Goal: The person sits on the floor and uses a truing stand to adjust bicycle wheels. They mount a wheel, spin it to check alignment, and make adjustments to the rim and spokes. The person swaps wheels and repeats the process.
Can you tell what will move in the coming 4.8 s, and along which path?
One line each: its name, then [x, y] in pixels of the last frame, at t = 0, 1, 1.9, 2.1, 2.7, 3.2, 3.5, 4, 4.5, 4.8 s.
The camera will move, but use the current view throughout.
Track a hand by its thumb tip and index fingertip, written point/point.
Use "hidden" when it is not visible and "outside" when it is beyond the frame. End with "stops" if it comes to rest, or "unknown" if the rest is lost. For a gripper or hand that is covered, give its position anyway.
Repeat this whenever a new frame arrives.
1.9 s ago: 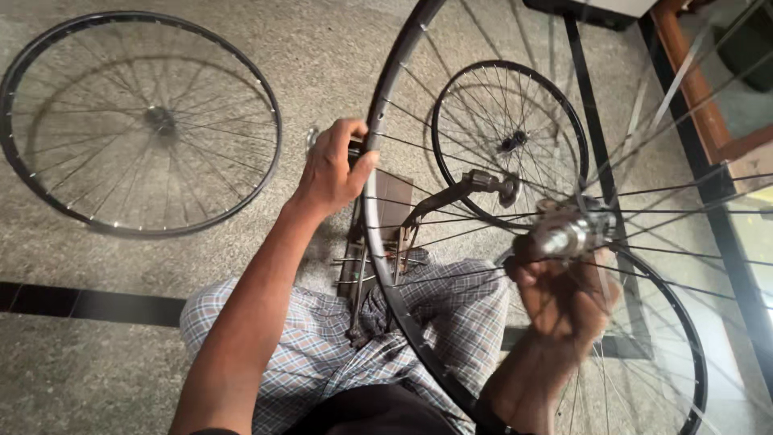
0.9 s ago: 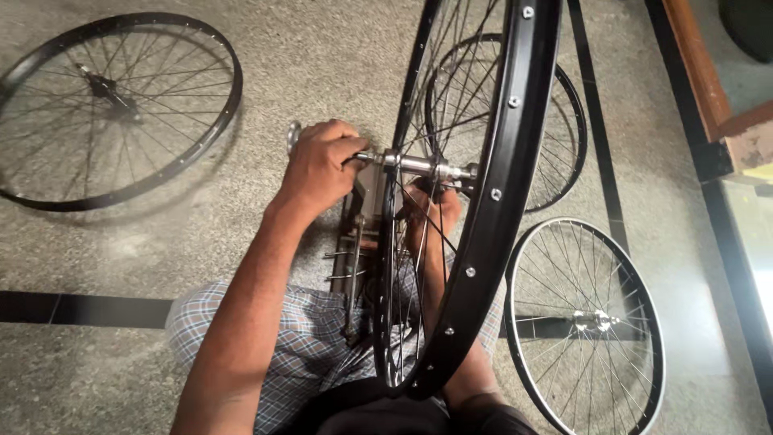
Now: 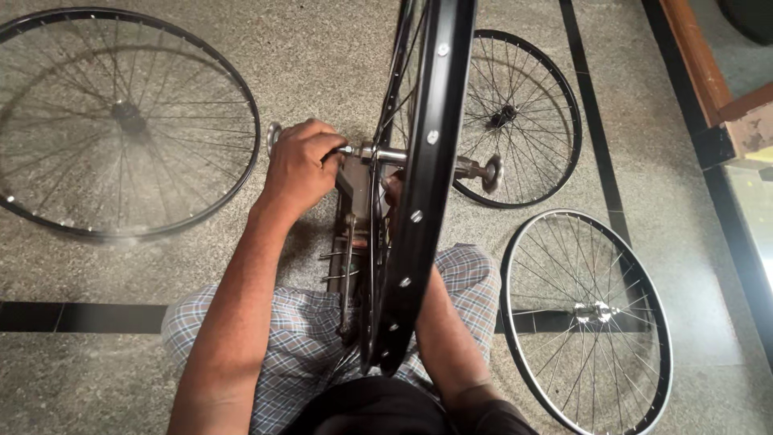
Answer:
black-rimmed bicycle wheel with silver hub: [413, 158] [420, 157] [402, 156] [399, 155] [402, 159] [399, 160] [396, 160] [399, 161] stops
small silver spoke wrench: hidden hidden [500, 216] [504, 156] [528, 173] [550, 189] [528, 175] [536, 168] [523, 169] [523, 167]
left hand: [341, 158]/[342, 146] [194, 150]/[250, 179] [377, 198]/[373, 192] [376, 202]/[376, 191] [374, 205]/[374, 194] [371, 204]/[373, 192] [370, 205]/[374, 189] [374, 207]/[377, 193] stops
right hand: [377, 179]/[382, 178] [385, 175]/[391, 182] [470, 190]/[466, 195] [488, 159]/[478, 156] [503, 168]/[489, 160] [510, 179]/[509, 160] [495, 189]/[501, 152] [514, 167]/[500, 175] [515, 167]/[491, 158] [519, 165]/[483, 171]

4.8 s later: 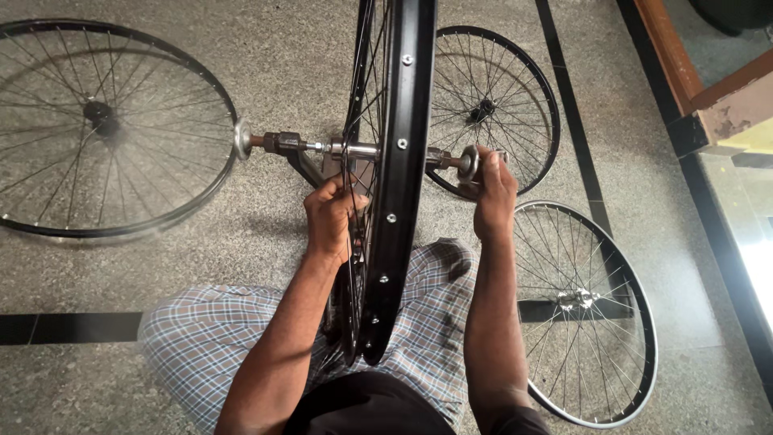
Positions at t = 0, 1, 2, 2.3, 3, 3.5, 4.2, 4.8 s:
black-rimmed bicycle wheel with silver hub: [383, 153] [384, 152] [391, 151] [391, 151] [384, 153] [386, 152] [367, 158] [364, 154]
metal wheel truing stand: [309, 172] [309, 172] [341, 221] [340, 220] [330, 217] [342, 226] [374, 220] [325, 210]
small silver spoke wrench: [500, 155] hidden [485, 156] [475, 139] [474, 137] [473, 137] [471, 166] [467, 156]
left hand: [362, 200]/[360, 187] [361, 201]/[361, 185] [305, 172]/[308, 159] [280, 101]/[270, 105] [272, 123]/[270, 120] [269, 124]/[266, 122] [305, 115]/[299, 121] [298, 112]/[290, 123]
right hand: [496, 153]/[463, 161] [494, 155]/[477, 156] [452, 147]/[459, 152] [453, 141]/[453, 148] [457, 140]/[449, 140] [446, 140]/[448, 141] [446, 164]/[448, 167] [444, 153]/[445, 156]

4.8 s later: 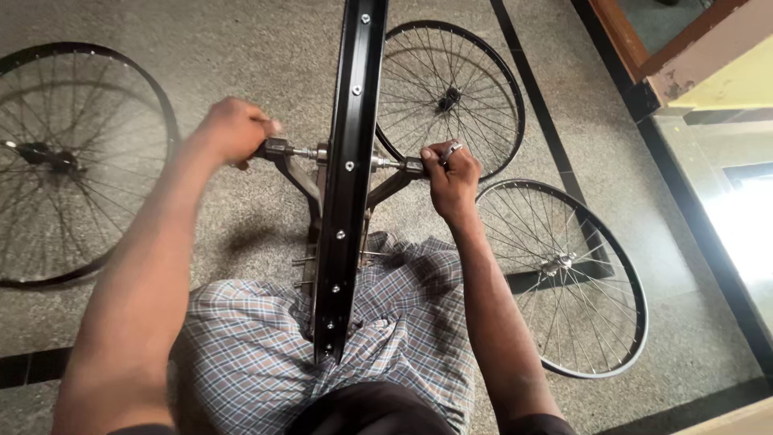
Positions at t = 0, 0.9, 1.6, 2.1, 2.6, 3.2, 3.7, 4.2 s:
small silver spoke wrench: [451, 151] [457, 149] [398, 232] [385, 218] [385, 226] hidden hidden hidden
left hand: [280, 123]/[272, 134] [272, 124]/[254, 114] [314, 159]/[350, 120] [293, 289]/[294, 289] [318, 319]/[316, 298] [319, 322]/[318, 295] [325, 321]/[324, 295] [325, 316]/[324, 293]
right hand: [428, 151]/[429, 153] [431, 154]/[432, 167] [389, 227]/[391, 239] [383, 218]/[381, 215] [392, 224]/[388, 217] [370, 229]/[369, 223] [362, 224]/[362, 226] [366, 217]/[363, 216]

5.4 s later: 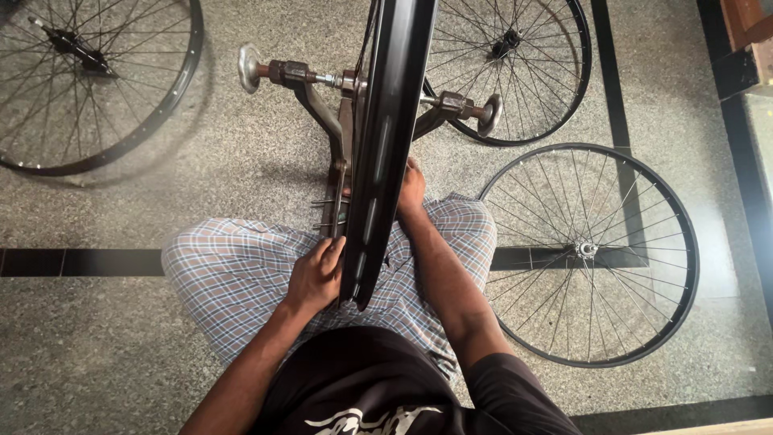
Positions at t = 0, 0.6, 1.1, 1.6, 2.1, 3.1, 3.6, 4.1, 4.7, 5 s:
black-rimmed bicycle wheel with silver hub: [386, 92] [386, 92] [397, 90] [381, 89] [381, 89] [381, 89] [381, 89] [377, 92] [369, 84] [364, 86]
left hand: [342, 259]/[340, 237] [349, 280]/[342, 278] [408, 167]/[413, 62] [325, 230]/[343, 243] [341, 249]/[340, 228] [356, 251]/[350, 230] [355, 261]/[351, 256] [358, 308]/[341, 288] [338, 216]/[338, 223] [361, 216]/[358, 196]
right hand: [392, 169]/[392, 161] [394, 167]/[392, 162] [398, 166]/[397, 159] [391, 166]/[392, 162] [393, 166]/[390, 160] [391, 168]/[390, 159] [390, 168]/[391, 161] [389, 167]/[390, 162] [391, 193]/[391, 183] [367, 209]/[360, 204]

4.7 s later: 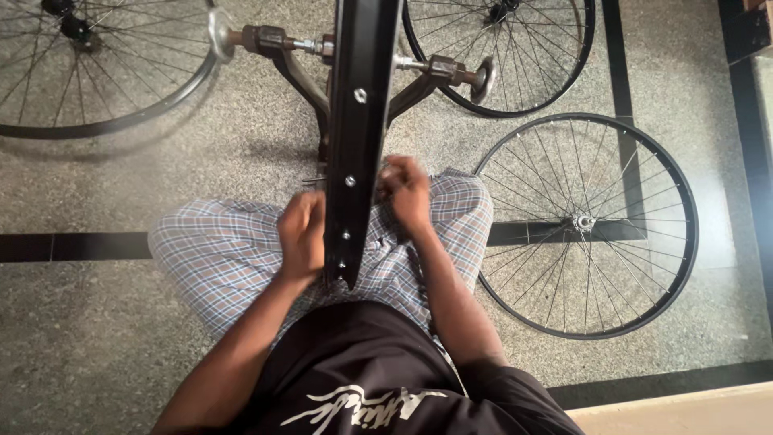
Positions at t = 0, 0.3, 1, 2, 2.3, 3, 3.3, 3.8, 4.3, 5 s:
left hand: [329, 200]/[330, 207] [354, 199]/[351, 179] [348, 216]/[344, 211] [355, 216]/[345, 185] [350, 204]/[345, 177] [349, 185]/[337, 146] [340, 207]/[348, 191] [351, 212]/[343, 205] [340, 232]/[334, 231] [337, 206]/[344, 203]
right hand: [388, 175]/[387, 164] [362, 192]/[355, 187] [364, 223]/[358, 216] [360, 234]/[355, 228] [360, 231]/[356, 223] [351, 205]/[356, 200] [349, 219]/[350, 208] [359, 197]/[355, 190] [354, 212]/[356, 203] [378, 187]/[373, 174]

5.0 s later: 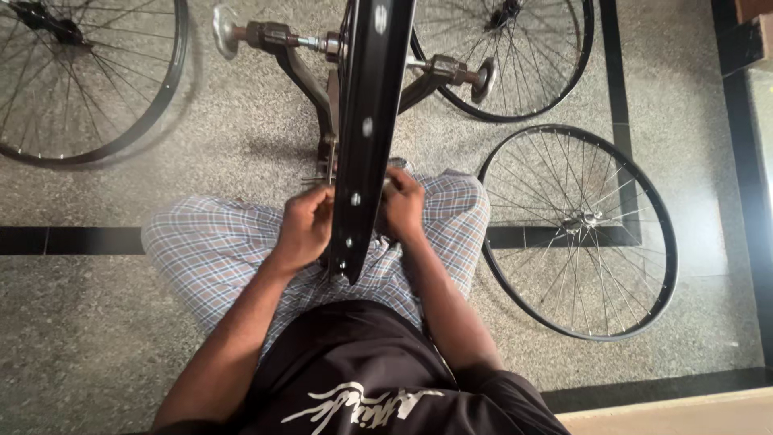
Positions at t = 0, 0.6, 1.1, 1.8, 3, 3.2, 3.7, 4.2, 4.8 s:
black-rimmed bicycle wheel with silver hub: [371, 58] [373, 55] [381, 57] [376, 57] [360, 42] [369, 44] [370, 49] [365, 36] [354, 46]
left hand: [341, 202]/[348, 200] [344, 182]/[347, 176] [358, 209]/[343, 205] [360, 232]/[358, 213] [350, 174]/[346, 168] [349, 194]/[346, 181] [340, 172]/[336, 137] [287, 220]/[320, 85] [331, 166]/[326, 166]
right hand: [381, 185]/[376, 171] [359, 205]/[359, 201] [359, 235]/[360, 223] [355, 260]/[356, 247] [352, 257]/[353, 249] [363, 231]/[363, 218] [349, 200]/[346, 192] [402, 159]/[406, 143] [393, 162]/[397, 148]

